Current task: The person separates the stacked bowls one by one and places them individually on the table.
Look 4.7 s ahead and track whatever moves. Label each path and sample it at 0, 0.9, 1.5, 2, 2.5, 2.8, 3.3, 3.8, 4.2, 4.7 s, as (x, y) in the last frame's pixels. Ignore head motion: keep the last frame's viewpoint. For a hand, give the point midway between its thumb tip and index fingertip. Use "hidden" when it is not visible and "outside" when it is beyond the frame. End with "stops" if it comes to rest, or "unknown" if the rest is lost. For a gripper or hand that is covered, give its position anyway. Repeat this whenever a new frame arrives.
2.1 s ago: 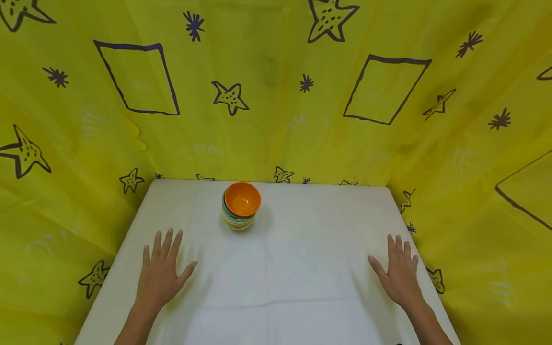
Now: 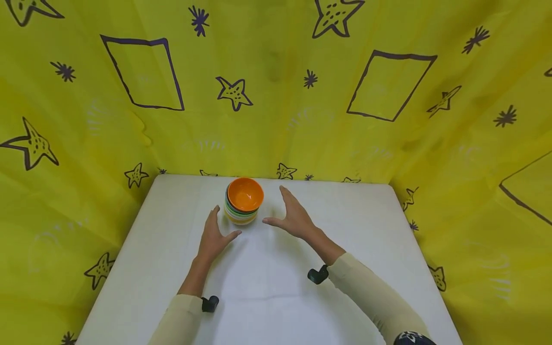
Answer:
orange bowl: (245, 195) (244, 195) (244, 195) (246, 192) (268, 178) (280, 184) (284, 200) (278, 210) (276, 212) (279, 215)
left hand: (232, 219) (239, 215) stops
right hand: (276, 202) (245, 199) (246, 198) (249, 194) (271, 180) (282, 186) (287, 201) (281, 212) (282, 213) (281, 205)

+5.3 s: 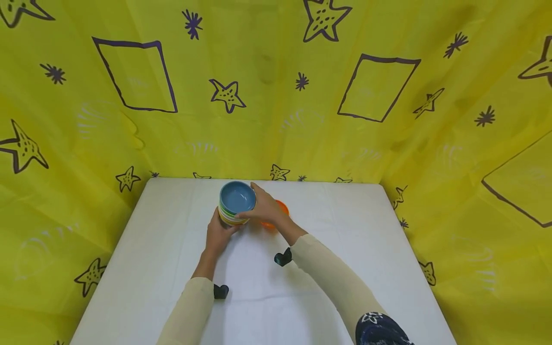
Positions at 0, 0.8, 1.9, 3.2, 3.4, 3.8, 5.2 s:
blue bowl: (237, 197) (236, 199) (258, 188) (305, 209) (307, 213) (306, 215) (308, 218)
right hand: (247, 199) (242, 202) (265, 190) (311, 211) (313, 215) (313, 218) (287, 195)

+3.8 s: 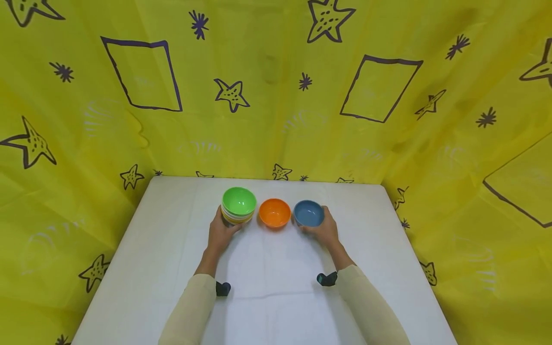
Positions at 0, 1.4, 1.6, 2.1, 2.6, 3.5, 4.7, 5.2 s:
green bowl: (239, 201) (239, 201) (239, 201) (239, 201) (239, 204) (239, 202) (318, 200) (345, 209)
right hand: (314, 218) (290, 195) (273, 192) (252, 201) (247, 204) (244, 206) (321, 202) (352, 213)

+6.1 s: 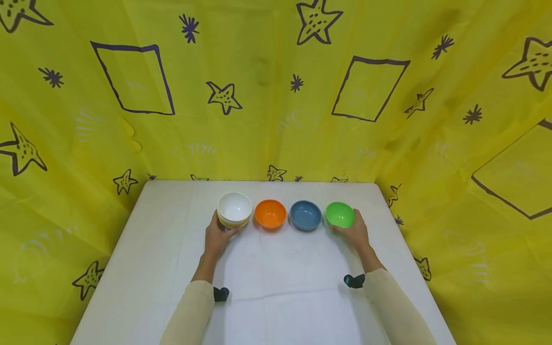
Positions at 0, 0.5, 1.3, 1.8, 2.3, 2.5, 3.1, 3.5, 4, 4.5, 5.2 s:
white bowl: (235, 207) (235, 207) (235, 207) (235, 207) (231, 206) (232, 206) (230, 202) (228, 233) (222, 263) (219, 264) (224, 262)
right hand: (347, 218) (347, 219) (298, 184) (251, 194) (238, 208) (237, 209) (234, 207) (231, 234) (227, 265) (225, 265) (231, 226)

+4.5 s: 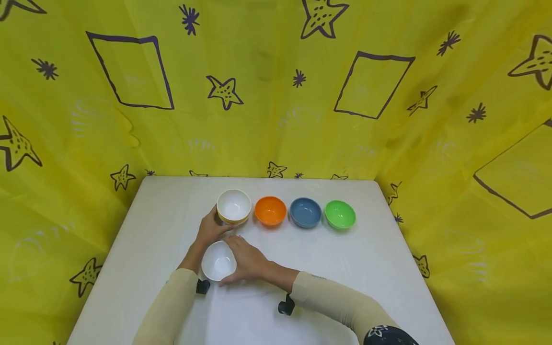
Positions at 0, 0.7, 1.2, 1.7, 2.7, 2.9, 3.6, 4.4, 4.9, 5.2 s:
white bowl: (234, 205) (234, 205) (231, 204) (231, 205) (246, 206) (253, 217) (269, 244) stops
right hand: (224, 262) (231, 224) (236, 206) (238, 208) (252, 212) (256, 222) (274, 248) (274, 233) (249, 198) (243, 199)

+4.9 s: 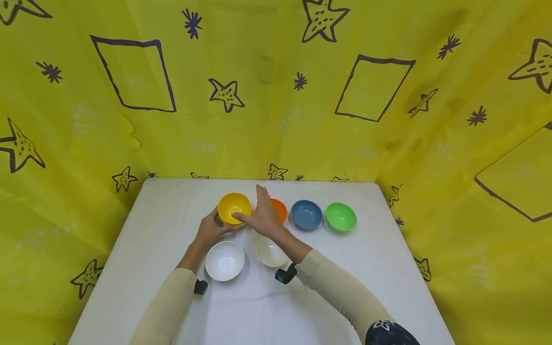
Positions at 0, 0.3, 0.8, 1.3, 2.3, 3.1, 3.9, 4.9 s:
yellow bowl: (234, 208) (234, 208) (233, 207) (232, 207) (243, 203) (302, 225) (313, 246) (310, 249)
right hand: (250, 200) (244, 201) (245, 207) (242, 209) (250, 206) (309, 228) (322, 251) (310, 224)

